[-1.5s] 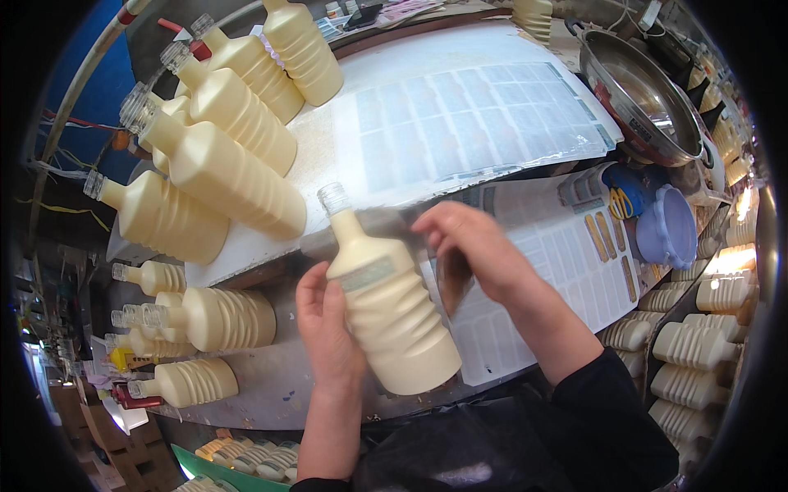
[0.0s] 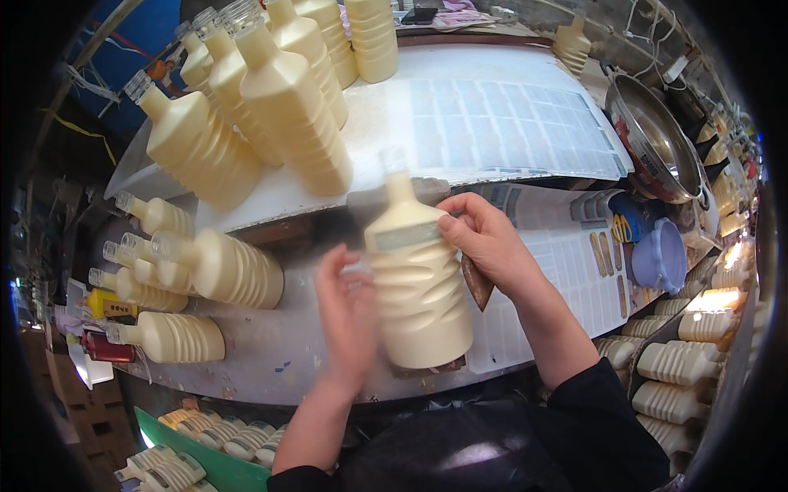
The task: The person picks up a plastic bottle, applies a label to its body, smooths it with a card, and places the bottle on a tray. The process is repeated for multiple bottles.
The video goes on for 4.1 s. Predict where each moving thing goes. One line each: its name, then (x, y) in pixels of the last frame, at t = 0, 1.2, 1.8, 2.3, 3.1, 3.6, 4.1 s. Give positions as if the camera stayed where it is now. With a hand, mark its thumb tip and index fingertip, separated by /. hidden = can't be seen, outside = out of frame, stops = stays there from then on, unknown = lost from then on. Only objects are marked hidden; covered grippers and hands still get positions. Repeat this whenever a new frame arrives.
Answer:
cream ribbed bottle: (416, 280) (427, 278) (424, 277) (426, 265) (418, 285) (419, 281) (418, 278)
brown smoothing card: (478, 280) (480, 283) (396, 252) (399, 225) (402, 184) (452, 186) (455, 189)
left hand: (373, 290)/(346, 251) (381, 229)/(386, 227) (356, 241)/(382, 232) (354, 247)/(379, 235) (358, 226)/(380, 223) (370, 240)/(365, 224) (426, 300)/(368, 238)
right hand: (439, 217)/(440, 213) (446, 223)/(447, 217) (424, 288)/(397, 262) (379, 306)/(362, 281) (408, 201)/(419, 160) (458, 190)/(470, 162) (459, 196)/(467, 153)

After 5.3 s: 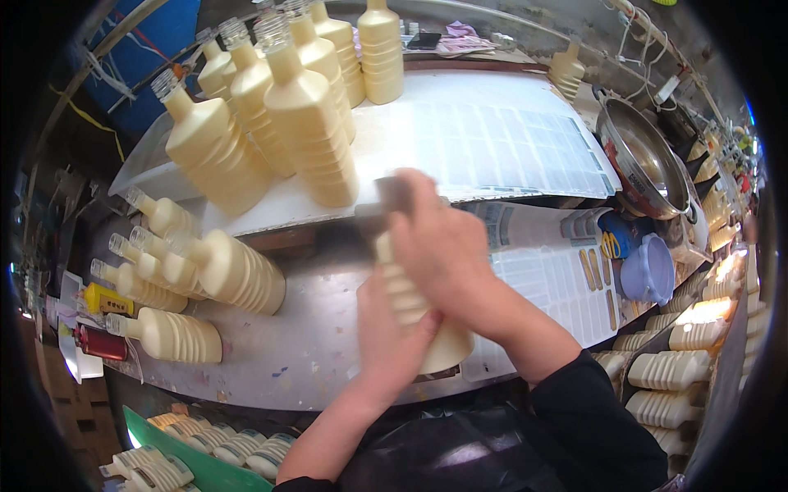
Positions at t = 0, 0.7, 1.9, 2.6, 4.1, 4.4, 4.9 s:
cream ribbed bottle: (416, 293) (421, 288) (410, 277) (408, 286) (410, 281) (416, 282) (416, 281)
brown smoothing card: (395, 197) (445, 205) (397, 239) (506, 280) hidden hidden hidden
barcode label: hidden hidden hidden hidden (507, 349) (515, 364) (427, 343)
left hand: (441, 311)/(387, 261) (405, 244)/(382, 230) (410, 286)/(359, 245) (405, 322)/(359, 275) (396, 338)/(364, 304) (402, 349)/(383, 319) (397, 337)/(380, 308)
right hand: (399, 216)/(409, 173) (450, 210)/(457, 172) (399, 261)/(402, 222) (507, 254)/(499, 249) (509, 385)/(508, 356) (518, 377)/(516, 366) (447, 369)/(436, 350)

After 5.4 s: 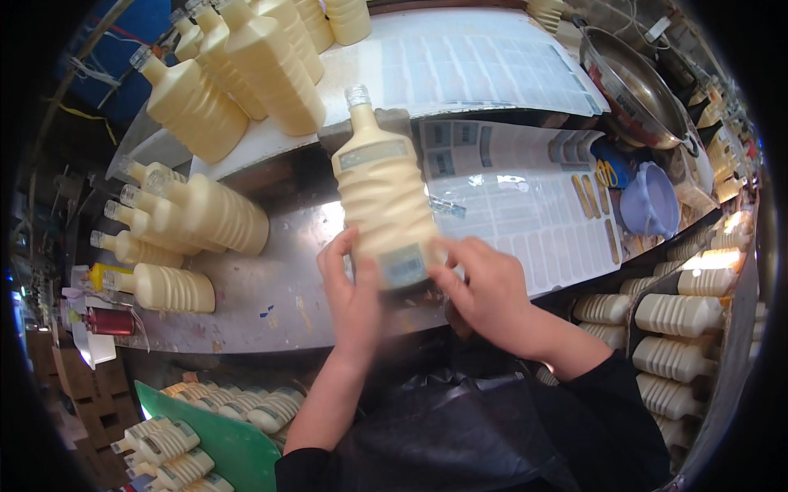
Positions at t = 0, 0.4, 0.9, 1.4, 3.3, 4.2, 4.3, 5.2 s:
brown smoothing card: (456, 320) (449, 308) (456, 303) (454, 310) (452, 309) (455, 303) (455, 304) (425, 254)
left hand: (379, 262)/(349, 233) (390, 268)/(352, 233) (382, 268)/(348, 232) (384, 267)/(350, 231) (392, 273)/(351, 233) (375, 261)/(350, 233) (373, 261)/(349, 232) (354, 267)/(346, 229)
right hand: (429, 281)/(435, 250) (415, 260)/(438, 223) (420, 255)/(438, 220) (415, 263)/(437, 223) (414, 263)/(437, 225) (422, 252)/(437, 222) (422, 252)/(437, 222) (417, 307)/(400, 291)

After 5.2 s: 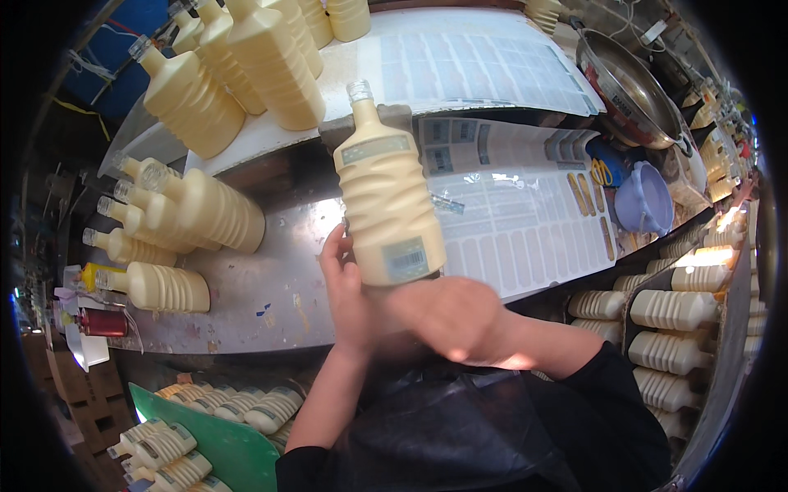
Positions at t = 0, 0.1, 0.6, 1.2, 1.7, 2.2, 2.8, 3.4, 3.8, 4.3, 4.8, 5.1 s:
cream ribbed bottle: (387, 200) (385, 200) (383, 199) (388, 191) (390, 187) (387, 195) (392, 195) (388, 204) (372, 211) (388, 247) outside outside
brown smoothing card: (428, 251) (423, 243) (439, 241) (388, 273) (418, 259) (445, 238) (438, 259) (440, 206) (384, 206) (427, 186) (306, 222) (277, 201)
barcode label: (405, 260) (403, 260) (407, 261) (406, 249) (404, 254) (411, 261) (408, 261) (407, 265) hidden hidden hidden outside
left hand: (354, 264)/(344, 226) (354, 261)/(343, 224) (379, 246)/(342, 221) (350, 251)/(350, 236) (382, 261)/(352, 234) (387, 242)/(345, 211) (349, 246)/(340, 218) (329, 153)/(351, 147) (346, 147)/(355, 140) (349, 264)/(333, 243) outside outside
right hand: (419, 303)/(403, 288) (431, 263)/(431, 240) (448, 236)/(456, 211) (409, 318)/(397, 306) (428, 253)/(433, 230) (446, 231)/(458, 207) (440, 251)/(448, 228) (446, 202)/(444, 176) (393, 247)/(376, 234) (421, 177)/(419, 146) (296, 202)/(283, 185) (257, 183)/(251, 174)

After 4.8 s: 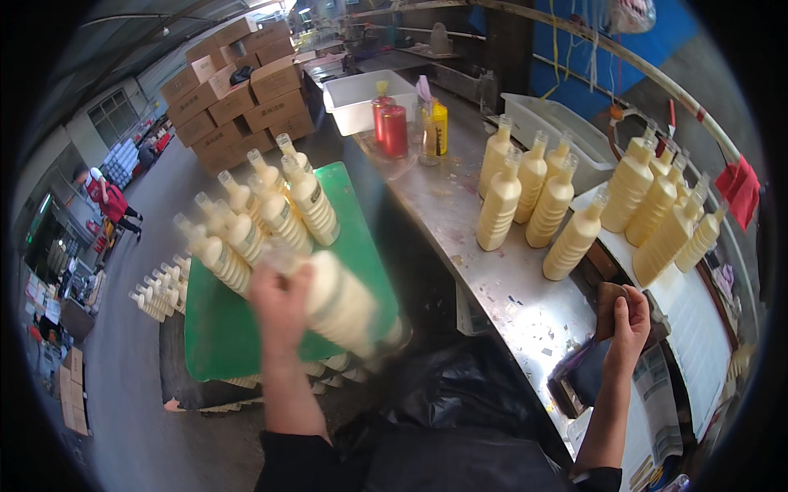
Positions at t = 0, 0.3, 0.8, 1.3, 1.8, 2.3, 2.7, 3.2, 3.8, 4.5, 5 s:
cream ribbed bottle: (332, 301) (209, 311) (211, 288) (222, 275) (222, 275) (222, 275) hidden hidden hidden hidden hidden
cream ribbed bottle: (573, 242) (573, 242) (573, 242) (573, 242) (573, 242) (588, 252) (610, 342) (614, 348) (619, 345) stops
brown smoothing card: (609, 310) (599, 282) (598, 279) (604, 318) (623, 403) (595, 416) (598, 404) (595, 413) hidden hidden hidden
left hand: (303, 267)/(296, 260) (180, 277)/(172, 290) (187, 260)/(180, 266) (242, 215)/(214, 202) (550, 199)/(544, 164) (605, 232)/(600, 217) (657, 284)/(658, 277) (623, 361)/(625, 312) (613, 364)/(623, 316) (601, 379)/(618, 340) (598, 380)/(617, 342)
right hand: (622, 299)/(624, 287) (609, 265)/(608, 257) (603, 264)/(602, 258) (610, 306)/(612, 295) (631, 401)/(636, 381) (605, 388)/(596, 390) (607, 371)/(619, 355) (618, 380)/(619, 375) (586, 462)/(595, 456) (563, 464)/(580, 455) (569, 470)/(587, 463)

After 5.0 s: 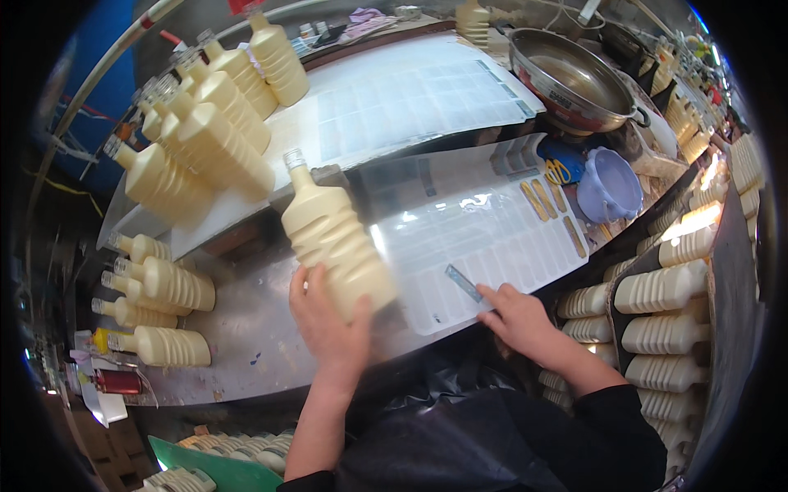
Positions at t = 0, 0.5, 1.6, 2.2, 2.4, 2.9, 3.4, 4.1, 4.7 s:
brown smoothing card: hidden (542, 276) (529, 340) (459, 329) (426, 293) (378, 253) (378, 253) (378, 253) (390, 249)
gold strip label: (533, 200) (533, 198) (521, 278) (397, 272) (336, 247) (313, 212) (316, 215) stops
left hand: (363, 300)/(319, 266) (346, 286)/(304, 252) (481, 302)/(482, 279) (384, 276)/(383, 272) (325, 258)/(322, 256) (297, 233)/(294, 238) (305, 221)/(293, 216) stops
right hand: (486, 315)/(487, 286) (541, 242)/(545, 218) (517, 296)/(510, 292) (416, 282)/(405, 268) (376, 250)/(375, 251) (341, 208)/(353, 212) (340, 210)/(354, 214) (341, 210)/(353, 213) (342, 208)/(344, 201)

